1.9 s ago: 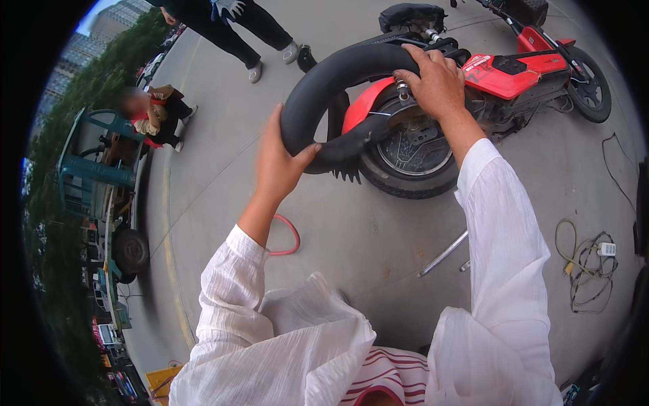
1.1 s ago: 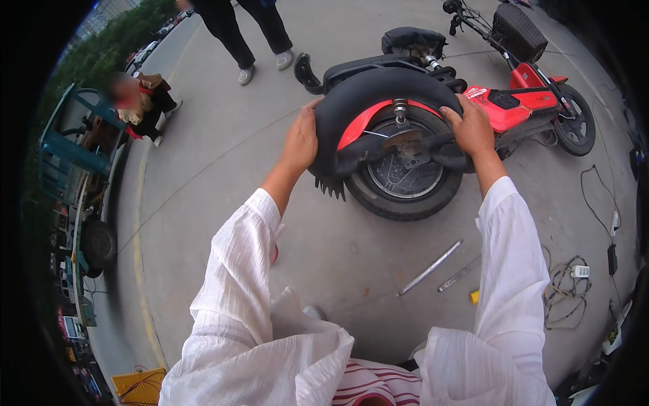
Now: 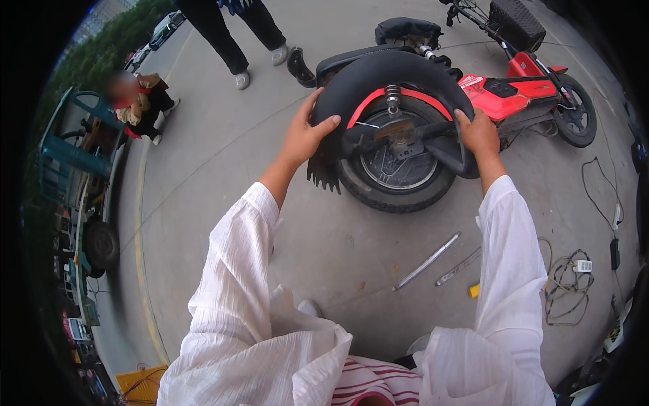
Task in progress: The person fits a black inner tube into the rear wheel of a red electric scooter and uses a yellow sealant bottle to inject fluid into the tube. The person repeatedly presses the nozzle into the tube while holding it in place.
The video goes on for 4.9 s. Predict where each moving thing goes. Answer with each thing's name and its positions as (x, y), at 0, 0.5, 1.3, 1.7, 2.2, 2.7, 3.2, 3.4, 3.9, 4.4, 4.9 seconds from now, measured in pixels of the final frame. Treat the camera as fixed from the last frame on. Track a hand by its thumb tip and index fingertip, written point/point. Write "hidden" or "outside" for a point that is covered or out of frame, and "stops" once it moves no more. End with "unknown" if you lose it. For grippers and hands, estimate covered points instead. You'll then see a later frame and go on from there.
black inner tube: (390, 69) (389, 67) (396, 64) (403, 68) (409, 77) (410, 78) (413, 78) (423, 79) (452, 118) (425, 148) (414, 196)
left hand: (340, 116)/(324, 92) (347, 87)/(330, 90) (350, 102)/(328, 81) (367, 107)/(339, 77) (367, 87)/(357, 80) (357, 93)/(361, 79) (376, 107)/(365, 68) (387, 112)/(377, 69) (416, 136)/(421, 92) (468, 170)/(445, 154) (449, 245)/(430, 206)
right hand: (456, 110)/(472, 112) (458, 112)/(476, 118) (464, 116)/(479, 120) (467, 119)/(481, 121) (469, 123)/(484, 119) (468, 123)/(484, 118) (468, 124)/(482, 120) (474, 131)/(488, 129) (484, 156)/(501, 100) (448, 203)/(464, 196) (486, 201)/(476, 205)

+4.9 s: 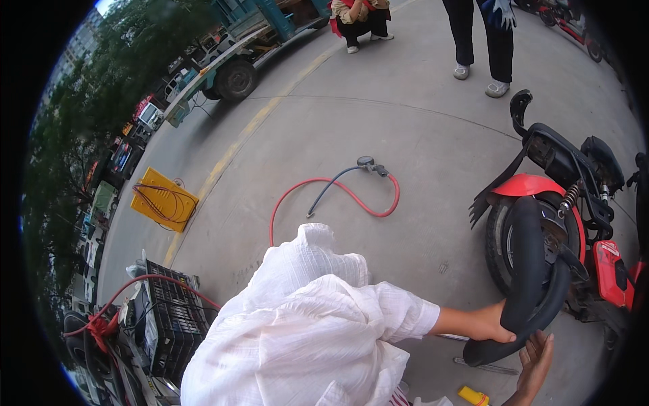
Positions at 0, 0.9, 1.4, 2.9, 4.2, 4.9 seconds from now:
black inner tube: (525, 284) (502, 293) (504, 293) (564, 285) (560, 301) (575, 218)
left hand: (511, 340)/(524, 302) (477, 315)/(497, 272) (470, 324)/(499, 286) (559, 326)/(551, 266) (547, 263)/(572, 250) (564, 178)/(568, 175)
right hand: (552, 336)/(540, 332) (526, 262)/(524, 249) (527, 264)/(524, 251) (496, 343)/(548, 347) (548, 340)/(554, 327) (576, 229)/(591, 206)

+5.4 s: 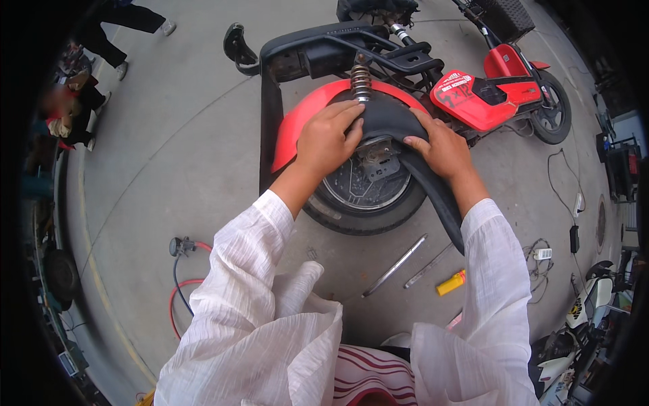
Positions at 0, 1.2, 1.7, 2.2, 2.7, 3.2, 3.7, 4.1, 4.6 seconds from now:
left hand: (360, 123)/(361, 105) (345, 147)/(339, 125) (342, 147)/(335, 128) (342, 147)/(340, 126) (344, 139)/(354, 122) (301, 371)/(376, 367) (289, 380)/(371, 377) (287, 358)/(373, 362) (323, 147)/(339, 120)

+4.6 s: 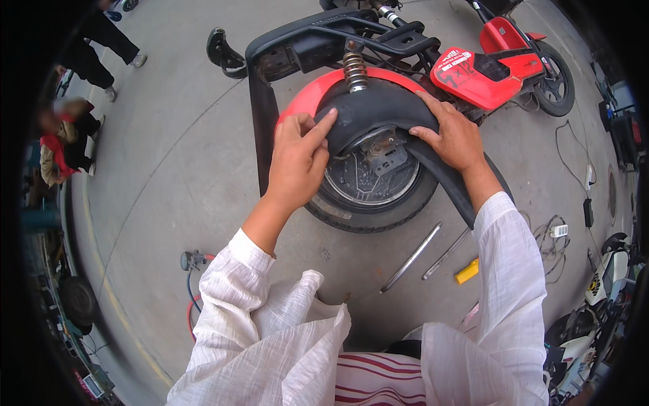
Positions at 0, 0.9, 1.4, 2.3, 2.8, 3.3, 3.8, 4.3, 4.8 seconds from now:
left hand: (321, 145)/(335, 115) (331, 148)/(335, 117) (332, 150)/(341, 120) (335, 151)/(333, 115) (336, 151)/(334, 117) (346, 147)/(343, 106) (347, 166)/(365, 147) (333, 149)/(335, 127) (332, 147)/(335, 127)

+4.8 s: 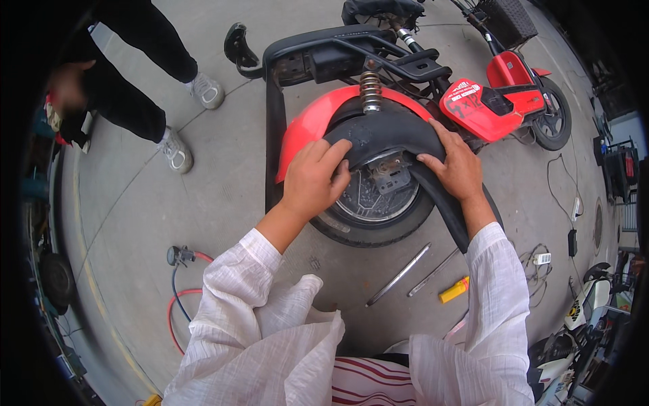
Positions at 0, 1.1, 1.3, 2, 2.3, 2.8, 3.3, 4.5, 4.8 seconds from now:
black inner tube: (396, 132) (396, 132) (395, 132) (397, 133) (397, 133) (421, 124) (376, 286) (370, 305) (360, 312)
left hand: (343, 162)/(349, 143) (343, 163)/(347, 143) (343, 164)/(348, 143) (344, 162)/(349, 142) (344, 163)/(350, 144) (353, 173)/(344, 144) (323, 182)/(322, 170) (316, 203)/(305, 168) (313, 195)/(302, 153)
right hand: (422, 158)/(434, 119) (422, 158)/(434, 119) (423, 157)/(434, 119) (423, 158)/(434, 119) (422, 160)/(435, 119) (466, 151)/(470, 99) (427, 314)/(447, 262) (441, 197)/(453, 161) (420, 202)/(436, 162)

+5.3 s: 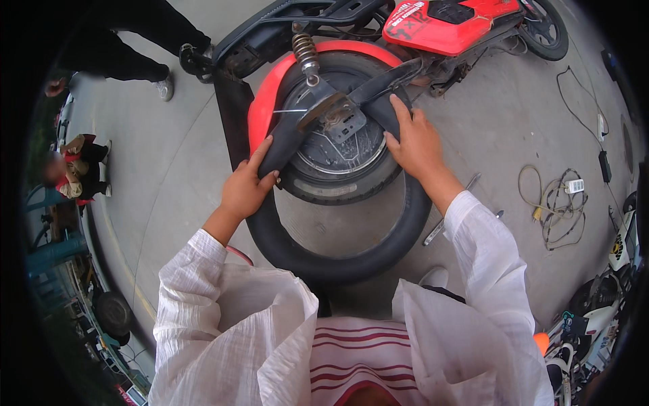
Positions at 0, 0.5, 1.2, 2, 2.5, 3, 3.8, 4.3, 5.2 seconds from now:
black inner tube: (335, 268) (341, 273) (390, 84) (404, 91) (410, 90) (435, 95) (426, 95) stops
yellow bottle-shaped tool with gray tip: (470, 235) (470, 235) (470, 235) (476, 231) (515, 201) (310, 113) (314, 109) (309, 114) (313, 115)
left hand: (274, 177)/(266, 140) (269, 137)/(266, 122) (358, 136)/(344, 86) (400, 120)/(408, 65) (403, 121)/(411, 65) (414, 103)/(416, 63) (411, 97)/(418, 61) stops
right hand: (389, 138)/(398, 100) (400, 295)/(376, 242) (459, 120)/(456, 99) (466, 228)/(481, 235) (506, 203)/(507, 195) (330, 108)/(329, 92) (334, 124)/(355, 83) (325, 134)/(347, 93) (329, 136)/(350, 95)

